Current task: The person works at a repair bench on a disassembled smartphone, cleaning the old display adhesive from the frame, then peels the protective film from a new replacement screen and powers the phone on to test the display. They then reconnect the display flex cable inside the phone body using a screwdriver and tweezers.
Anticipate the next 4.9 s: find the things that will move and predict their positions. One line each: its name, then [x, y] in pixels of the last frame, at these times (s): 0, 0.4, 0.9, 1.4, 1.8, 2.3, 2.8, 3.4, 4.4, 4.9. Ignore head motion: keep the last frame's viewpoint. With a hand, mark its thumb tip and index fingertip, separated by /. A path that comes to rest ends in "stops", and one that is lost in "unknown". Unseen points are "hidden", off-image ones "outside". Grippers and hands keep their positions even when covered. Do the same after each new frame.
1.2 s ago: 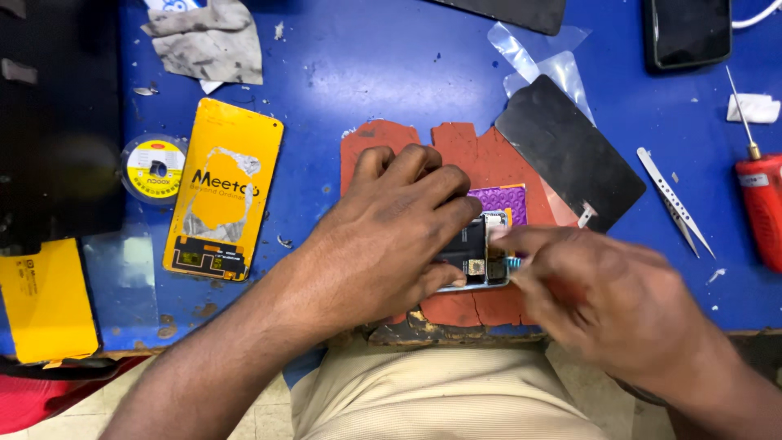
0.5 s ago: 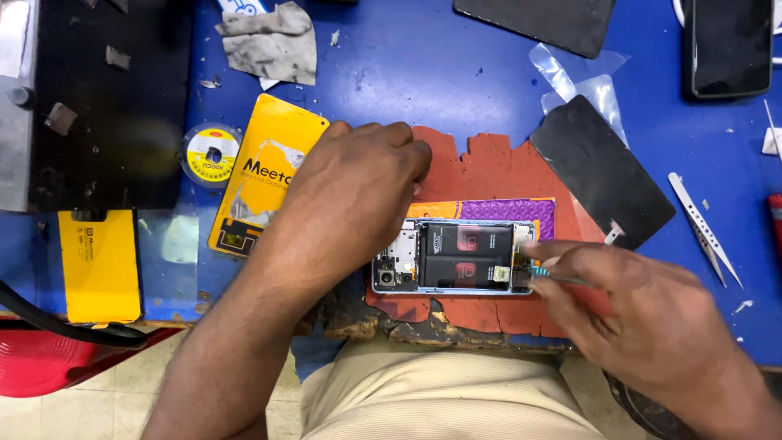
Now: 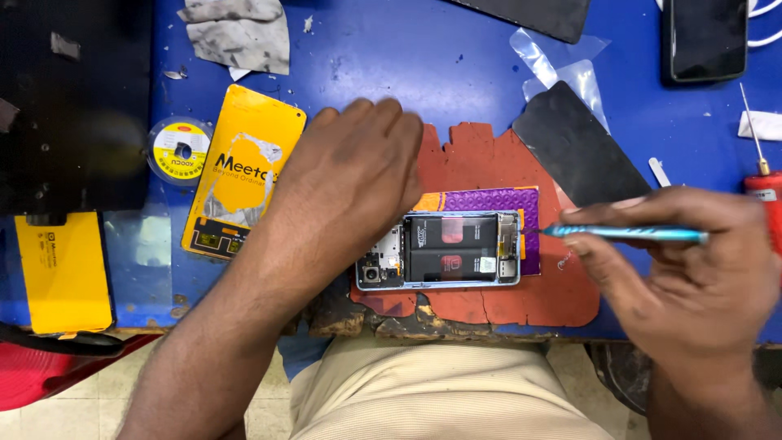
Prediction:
teal precision screwdriver: [615, 232] [629, 226] [599, 238] [598, 251] [571, 257] [552, 251] [559, 249] [569, 246] [601, 254] [586, 255]
left hand: [410, 163]/[399, 152] [467, 195]/[469, 181] [468, 210]/[470, 194] [495, 278]/[484, 207] [459, 158]/[436, 139] [397, 161]/[395, 156] [393, 183]/[393, 181] [427, 180]/[429, 159] [482, 237]/[498, 183] [482, 233]/[494, 177]
right hand: [576, 238]/[643, 204] [596, 226]/[677, 212] [565, 248]/[663, 227] [559, 256]/[629, 233] [554, 262]/[591, 243] [552, 259]/[569, 253] [545, 266]/[569, 252] [537, 256]/[552, 238] [574, 255]/[670, 240] [560, 261]/[648, 245]

